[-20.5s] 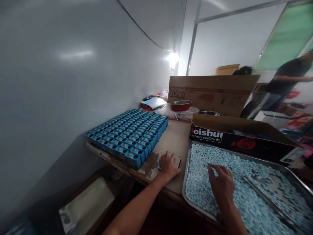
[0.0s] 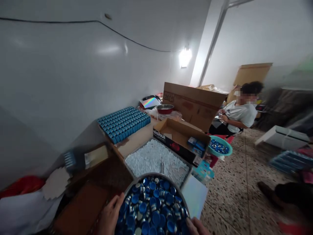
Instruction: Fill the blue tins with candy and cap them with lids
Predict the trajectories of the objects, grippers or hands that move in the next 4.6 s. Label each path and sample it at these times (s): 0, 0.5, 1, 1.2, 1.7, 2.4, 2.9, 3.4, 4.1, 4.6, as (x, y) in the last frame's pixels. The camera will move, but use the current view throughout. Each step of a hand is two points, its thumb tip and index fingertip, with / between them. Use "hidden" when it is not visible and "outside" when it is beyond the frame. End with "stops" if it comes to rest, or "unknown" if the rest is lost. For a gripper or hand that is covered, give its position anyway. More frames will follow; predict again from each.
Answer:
steel bowl of blue lids: (153, 209) (140, 160) (133, 125) (135, 115) (136, 111) stops
handful of blue and silver lids: hidden hidden hidden hidden hidden hidden (134, 105) (134, 106) (131, 104) (110, 121)
small blue lid: hidden hidden hidden hidden hidden hidden hidden hidden (128, 125) (123, 132)
left hand: (125, 193)/(124, 200) (123, 148)/(122, 153) (123, 116)/(123, 120) (127, 109)/(126, 112) (129, 108)/(129, 109) (136, 107)/(136, 108) (134, 103)/(135, 103) (132, 103)/(134, 103) (129, 102)/(131, 102) (111, 119)/(112, 118)

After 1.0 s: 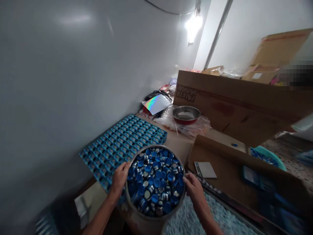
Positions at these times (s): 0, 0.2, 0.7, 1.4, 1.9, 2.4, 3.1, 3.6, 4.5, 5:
steel bowl of blue lids: (156, 181) (148, 144) (144, 130) stops
handful of blue and silver lids: hidden hidden hidden hidden (140, 121) (140, 122) (135, 122) (104, 164) (113, 172) (116, 170)
small blue lid: hidden hidden hidden hidden hidden hidden (142, 173) (133, 183) hidden hidden
left hand: (131, 162)/(131, 168) (130, 133)/(130, 138) (131, 124)/(131, 125) (143, 123)/(144, 123) (140, 116)/(141, 117) (136, 118)/(139, 117) (132, 118)/(135, 116) (105, 159)/(107, 157) (115, 166)/(120, 164) (118, 163)/(124, 163)
right hand: (183, 177)/(185, 181) (166, 143)/(167, 147) (158, 130)/(159, 132) (144, 130)/(145, 126) (141, 124)/(139, 118) (148, 114)/(148, 119) (142, 170)/(142, 170) (134, 183)/(134, 182) (131, 173)/(133, 171) (127, 173)/(128, 171)

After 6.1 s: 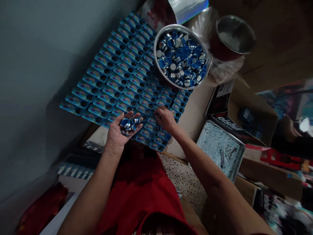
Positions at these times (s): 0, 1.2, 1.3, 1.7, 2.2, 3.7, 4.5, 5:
handful of blue and silver lids: (130, 125) (144, 137) (146, 137) (143, 131) (135, 130) (127, 128) (130, 126) (131, 129)
left hand: (124, 114)/(131, 113) (145, 124)/(148, 126) (147, 126)/(150, 127) (141, 122)/(147, 119) (130, 120)/(137, 117) (122, 122)/(127, 115) (126, 119)/(131, 113) (123, 120)/(133, 116)
right hand: (157, 115)/(154, 114) (144, 129)/(145, 130) (146, 128)/(147, 130) (170, 145)/(168, 143) (163, 148)/(163, 149) (149, 139)/(151, 137) (156, 135)/(154, 134) (153, 133)/(155, 131)

